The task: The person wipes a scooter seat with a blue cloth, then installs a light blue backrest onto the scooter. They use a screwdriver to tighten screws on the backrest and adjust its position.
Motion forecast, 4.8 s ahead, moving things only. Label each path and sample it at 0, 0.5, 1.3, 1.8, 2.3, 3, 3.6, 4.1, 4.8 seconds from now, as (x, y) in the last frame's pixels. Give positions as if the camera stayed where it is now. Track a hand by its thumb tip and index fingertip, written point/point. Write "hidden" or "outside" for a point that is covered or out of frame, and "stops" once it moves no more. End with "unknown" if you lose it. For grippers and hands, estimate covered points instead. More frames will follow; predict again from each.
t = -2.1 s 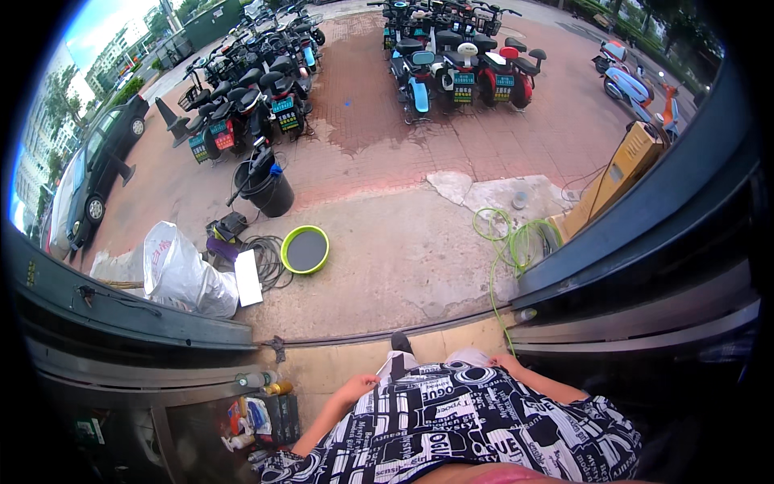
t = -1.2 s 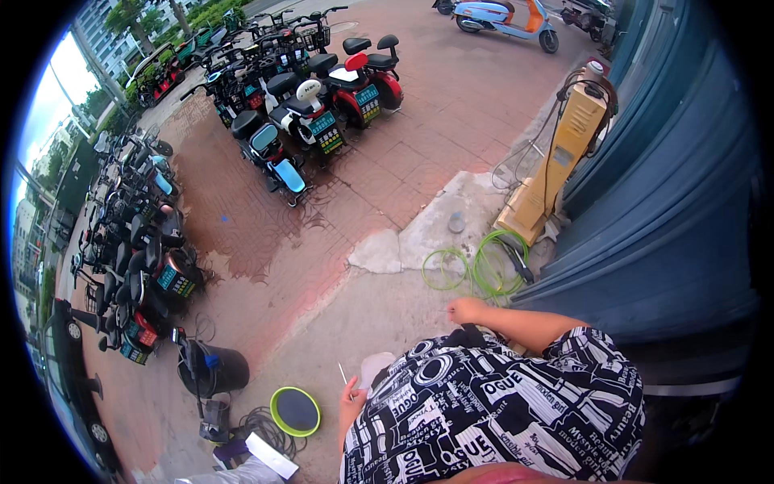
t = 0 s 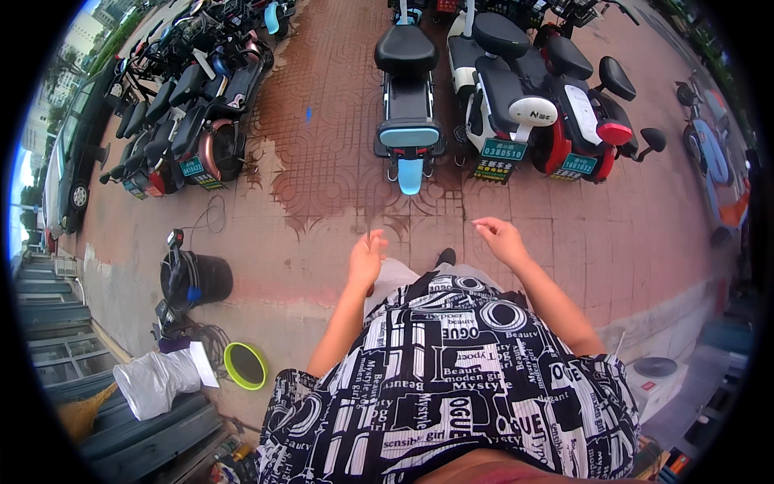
red-handled screwdriver: (369, 248) (384, 149) (401, 138) (399, 138) (400, 138) (400, 142) (392, 134) (401, 123) (411, 134)
light blue backrest cover: (409, 137) (409, 137) (424, 145) (424, 148) (423, 147) (420, 148) (415, 145) (416, 144) (426, 145)
left hand: (375, 237)/(380, 231) (401, 148)/(391, 137) (428, 147)/(415, 135) (427, 142)/(412, 134) (428, 145)/(412, 136) (425, 149)/(412, 138) (424, 145)/(407, 134) (426, 143)/(407, 129) (432, 141)/(417, 131)
right hand: (479, 228)/(477, 225) (455, 165)/(452, 161) (446, 160)/(443, 158) (441, 158)/(440, 155) (440, 163)/(441, 157) (435, 158)/(432, 157) (436, 158)/(434, 155) (436, 159)/(438, 150) (436, 161)/(439, 149)

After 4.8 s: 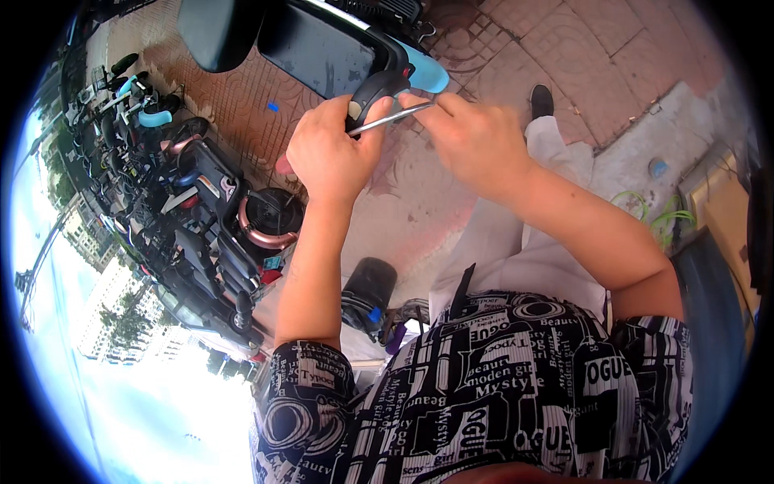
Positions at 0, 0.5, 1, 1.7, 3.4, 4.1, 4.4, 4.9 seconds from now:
red-handled screwdriver: (352, 133) (324, 132) (334, 132) (341, 133) (408, 175) (423, 169) (397, 179) (455, 174)
light blue backrest cover: (389, 121) (379, 129) (383, 124) (384, 124) (393, 143) (403, 139) (399, 139) (454, 121)
left hand: (389, 102)/(352, 110) (363, 105)/(352, 108) (353, 97)/(354, 106) (353, 94)/(360, 107) (382, 139)/(396, 142) (403, 146)/(392, 151) (378, 157)/(353, 159) (451, 165)/(434, 155)
right hand: (431, 122)/(413, 101) (420, 118)/(404, 112) (431, 133)/(413, 105) (420, 120)/(411, 101) (427, 70)/(422, 49) (464, 122)/(437, 107) (454, 109)/(430, 109) (511, 84)/(483, 85)

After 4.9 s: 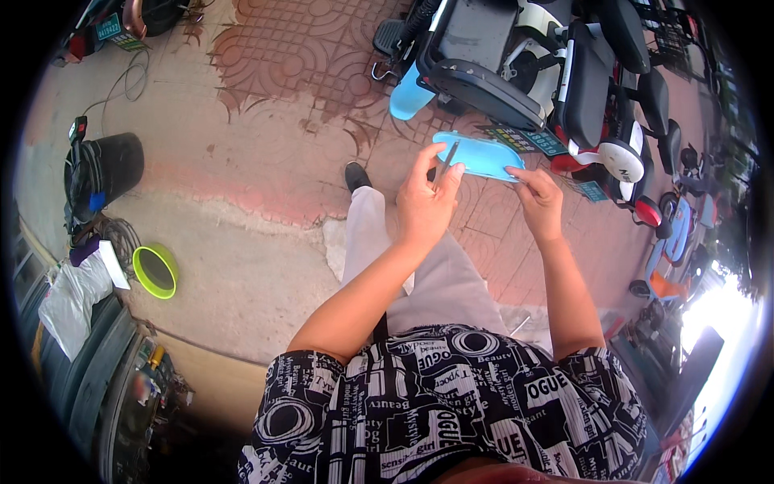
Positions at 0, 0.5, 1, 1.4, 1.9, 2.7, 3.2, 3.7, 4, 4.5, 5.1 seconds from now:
red-handled screwdriver: (440, 175) (361, 208) (366, 221) (392, 234) (361, 260) (353, 248) (379, 224) (375, 207) (365, 169) (354, 259) (338, 323)
light blue backrest cover: (479, 157) (421, 198) (429, 213) (468, 228) (566, 133) (482, 19) (473, 19) (469, 15) (490, 15) stops
left hand: (461, 171)/(440, 150) (384, 195)/(376, 187) (395, 209)/(383, 196) (422, 221)/(415, 213) (382, 247)/(382, 242) (363, 248)/(360, 245) (382, 225)/(386, 226) (380, 210)/(383, 211) (370, 178)/(374, 171) (282, 257)/(291, 236) (255, 277)/(258, 276)
right hand: (513, 184)/(509, 169) (456, 231)/(457, 209) (469, 231)/(460, 239) (495, 244)/(491, 256) (573, 167)/(568, 174) (509, 42)/(504, 54) (500, 33)/(499, 27) (480, 26)/(483, 23) (547, 80)/(555, 62) (358, 292)/(364, 284) (339, 347)/(343, 352)

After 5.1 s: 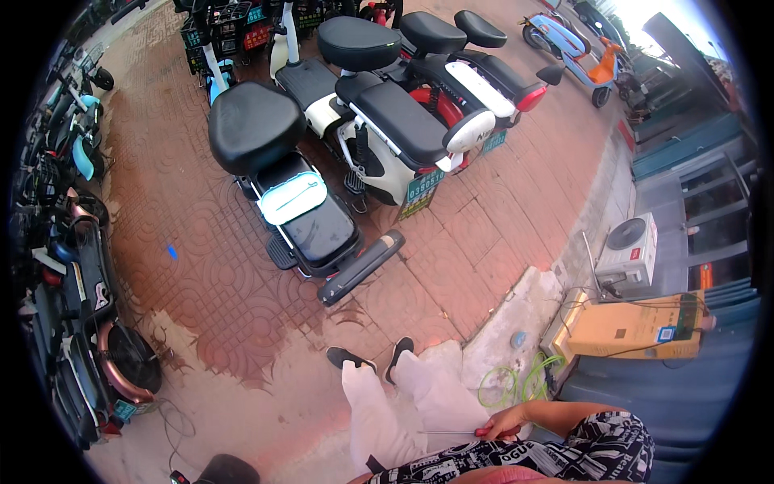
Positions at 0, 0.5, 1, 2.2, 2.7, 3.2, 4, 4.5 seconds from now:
red-handled screwdriver: (466, 433) (432, 391) (402, 347) (393, 470) outside outside outside outside
left hand: (392, 463)/(394, 460) (306, 291)/(276, 268) (319, 278)/(337, 259) (319, 261)/(305, 253) (350, 414)/(340, 396) (379, 471)/(369, 466) (498, 459)/(493, 452) (540, 478)/(537, 473)
right hand: (482, 443)/(489, 441) (441, 408)/(445, 406) (411, 376)/(409, 363) (391, 479)/(391, 479) outside outside outside outside

